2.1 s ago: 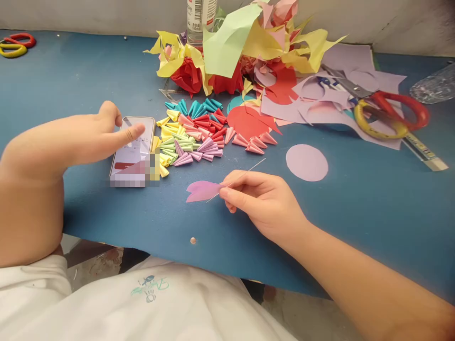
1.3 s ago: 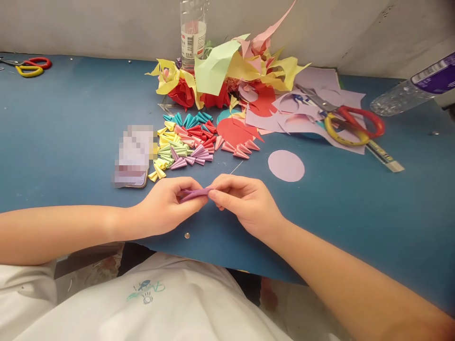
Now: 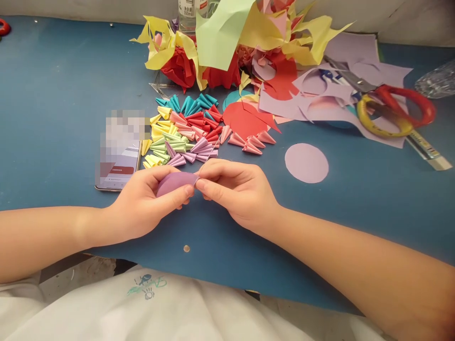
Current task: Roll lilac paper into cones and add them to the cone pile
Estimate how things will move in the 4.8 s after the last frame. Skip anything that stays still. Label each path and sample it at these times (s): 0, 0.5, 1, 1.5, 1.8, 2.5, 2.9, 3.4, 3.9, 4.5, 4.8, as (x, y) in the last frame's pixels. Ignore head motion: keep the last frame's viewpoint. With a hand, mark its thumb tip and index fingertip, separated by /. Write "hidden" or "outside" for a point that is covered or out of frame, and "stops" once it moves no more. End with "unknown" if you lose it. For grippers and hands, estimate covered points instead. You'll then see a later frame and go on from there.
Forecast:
thin metal rolling needle: (209, 165) (214, 163) (215, 163) (217, 162) (218, 162) (216, 164) (219, 164) (222, 169) (225, 179) (226, 171) (228, 172)
left hand: (196, 189)/(189, 195) (196, 191)/(191, 194) (197, 191)/(195, 193) (197, 191)/(194, 197) (198, 192)/(194, 193) (199, 191)/(189, 193) (199, 192)/(196, 198) (196, 194)/(194, 203) (194, 195)/(195, 203) (194, 189)/(191, 199) (194, 194)/(192, 206)
right hand: (193, 184)/(195, 185) (196, 184)/(195, 186) (195, 185)/(195, 189) (192, 192)/(197, 190) (194, 189)/(196, 191) (192, 187)/(196, 189) (194, 186)/(197, 189) (191, 192)/(202, 195) (193, 196)/(198, 194) (199, 186)/(198, 188) (199, 192)/(199, 196)

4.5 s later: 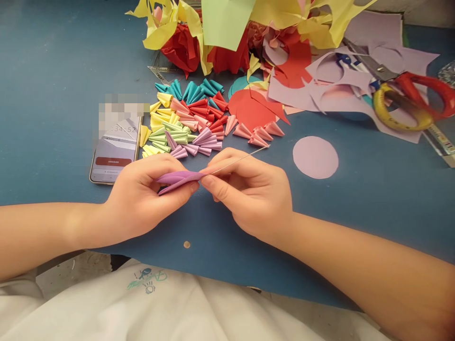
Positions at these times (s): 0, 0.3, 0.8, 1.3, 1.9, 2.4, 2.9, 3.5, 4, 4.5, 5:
folded lilac paper piece: (178, 179) (178, 185) (179, 184) (181, 179) (181, 182) (184, 182) (189, 178) (188, 180) (188, 183) (196, 183) (208, 204)
thin metal rolling needle: (231, 164) (233, 165) (228, 164) (228, 162) (231, 168) (227, 167) (230, 164) (223, 161) (220, 174) hidden (265, 209)
left hand: (195, 183)/(191, 194) (195, 189)/(193, 202) (198, 191)/(174, 206) (198, 188)/(182, 198) (197, 192)/(186, 201) (198, 192)/(183, 204) (198, 189)/(186, 196) (201, 188)/(185, 200) (199, 190)/(186, 200) (208, 208)/(193, 163) (209, 216)/(198, 186)
right hand: (201, 180)/(200, 182) (200, 187)/(201, 192) (198, 193)/(196, 192) (198, 183)/(207, 193) (202, 189)/(197, 197) (197, 191)/(200, 195) (198, 184)/(208, 193) (200, 183)/(199, 188) (210, 177)/(207, 189) (285, 136)/(307, 145) (212, 226)/(228, 220)

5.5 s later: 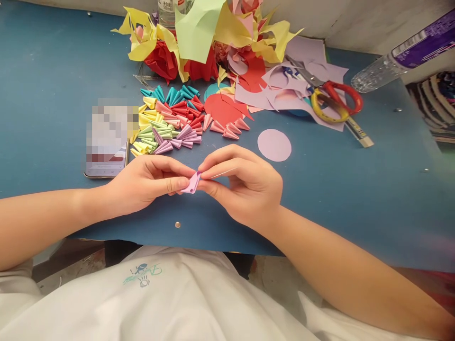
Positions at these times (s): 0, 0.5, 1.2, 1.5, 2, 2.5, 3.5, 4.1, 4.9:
folded lilac paper piece: (192, 184) (194, 177) (193, 180) (195, 183) (190, 165) (182, 166) (179, 172) stops
thin metal rolling needle: (220, 176) (215, 186) (209, 200) (209, 202) (221, 183) (235, 161) (213, 159) (212, 163) (216, 165)
left hand: (198, 185)/(198, 178) (192, 179)/(190, 165) (197, 180)/(196, 163) (197, 186)/(198, 166) (194, 166)/(177, 165) (192, 179)/(169, 169) (190, 188)/(174, 169) (191, 183)/(170, 174) (194, 183)/(170, 173)
right hand: (191, 189)/(199, 186) (199, 179)/(203, 184) (200, 181)/(198, 191) (201, 180)/(204, 194) (206, 176)/(219, 179) (208, 165)/(219, 171) (190, 178)/(194, 171) (191, 181)/(194, 170) (185, 197)/(190, 176)

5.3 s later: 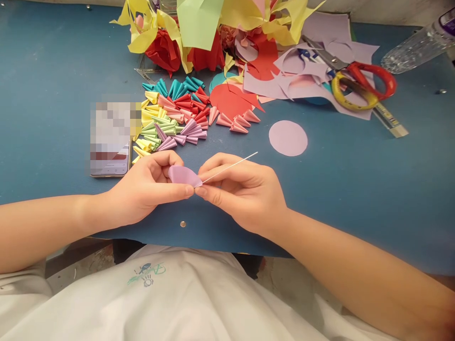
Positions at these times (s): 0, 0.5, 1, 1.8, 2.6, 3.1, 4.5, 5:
folded lilac paper piece: (185, 176) (184, 176) (186, 175) (185, 173) (189, 174) (188, 176) (186, 183) (186, 189)
thin metal rolling needle: (227, 170) (227, 166) (220, 156) (221, 158) (226, 156) (223, 157) (218, 156) (218, 168)
left hand: (199, 188)/(177, 178) (198, 185)/(174, 176) (203, 191)/(179, 178) (201, 192)/(180, 179) (204, 187)/(192, 183) (204, 193)/(190, 188) (197, 191)/(191, 194) (197, 194)/(196, 202)
right hand: (190, 199)/(196, 193) (197, 188)/(195, 191) (196, 179)/(198, 181) (196, 179)/(202, 185) (201, 179)/(205, 185) (193, 188)/(201, 185) (193, 186)/(201, 186) (193, 203)/(210, 194)

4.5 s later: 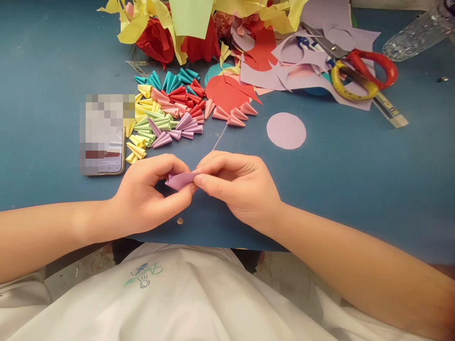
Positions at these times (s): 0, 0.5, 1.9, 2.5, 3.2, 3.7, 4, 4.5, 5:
thin metal rolling needle: (213, 151) (213, 162) (207, 152) (207, 151) (212, 156) (209, 155) (210, 156) (206, 155) hidden
left hand: (193, 187)/(187, 190) (193, 191)/(192, 199) (188, 186)/(183, 195) (189, 187)/(184, 197) (186, 193)/(183, 200) (188, 188)/(184, 194) (186, 188)/(181, 194) (182, 189)/(184, 194) (182, 194)/(185, 198)
right hand: (188, 182)/(197, 182) (187, 200)/(205, 190) (187, 183)/(193, 185) (183, 194)/(192, 184) (183, 198)/(197, 191) (192, 184)/(189, 189) (187, 187)/(194, 190) (189, 188)/(186, 190) (187, 196)/(199, 199)

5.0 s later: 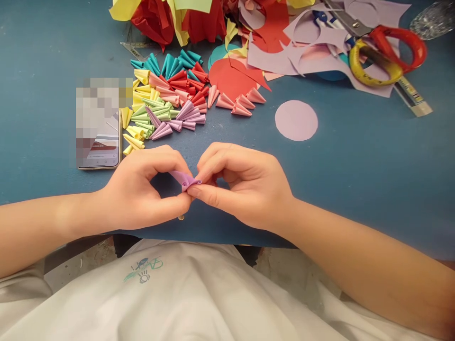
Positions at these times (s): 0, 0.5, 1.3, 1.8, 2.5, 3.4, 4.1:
folded lilac paper piece: (186, 180) (185, 181) (189, 173) (189, 181) (190, 183) (184, 185) (191, 190)
thin metal rolling needle: hidden hidden (183, 159) (184, 162) hidden hidden (205, 158)
left hand: (182, 189)/(185, 194) (182, 191)/(190, 189) (199, 186)/(199, 165) (186, 167)/(181, 176) (185, 170)/(179, 180) (191, 191)/(185, 195) (197, 206)/(193, 205)
right hand: (187, 192)/(200, 195) (190, 186)/(189, 193) (190, 179)/(198, 185) (194, 184)/(188, 186) (198, 189)/(212, 186) (204, 194)/(228, 189) (200, 217)/(236, 187)

